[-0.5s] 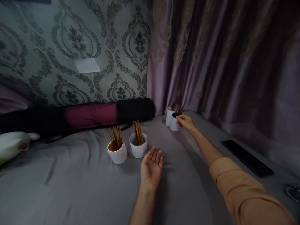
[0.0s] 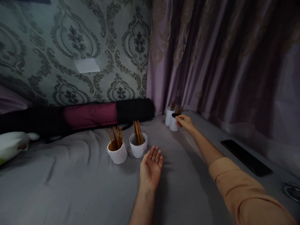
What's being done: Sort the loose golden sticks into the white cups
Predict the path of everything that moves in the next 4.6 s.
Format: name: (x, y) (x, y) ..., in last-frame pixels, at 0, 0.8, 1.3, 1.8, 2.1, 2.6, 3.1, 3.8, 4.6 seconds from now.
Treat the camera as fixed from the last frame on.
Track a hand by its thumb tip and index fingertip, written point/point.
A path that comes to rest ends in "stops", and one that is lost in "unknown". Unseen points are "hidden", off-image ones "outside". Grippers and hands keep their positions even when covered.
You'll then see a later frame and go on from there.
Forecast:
wide white ribbed cup with golden sticks: (138, 146) (138, 146) (138, 146) (138, 146) (138, 146) (138, 146) (139, 144) (147, 142) (165, 140)
left hand: (151, 152)/(154, 147) (150, 152)/(153, 147) (149, 153)/(151, 148) (146, 153)/(149, 148) (143, 152)/(147, 149) (139, 153)/(145, 150) (139, 153)/(144, 151) (144, 152)/(149, 150) (146, 153)/(150, 151)
right hand: (176, 117)/(176, 119) (176, 117)/(174, 117) (173, 117)/(172, 116) (156, 128)/(153, 127) (148, 137)/(144, 135) (144, 140)/(141, 139) (144, 143)/(145, 144) (151, 142)/(153, 142) (170, 139)/(171, 141)

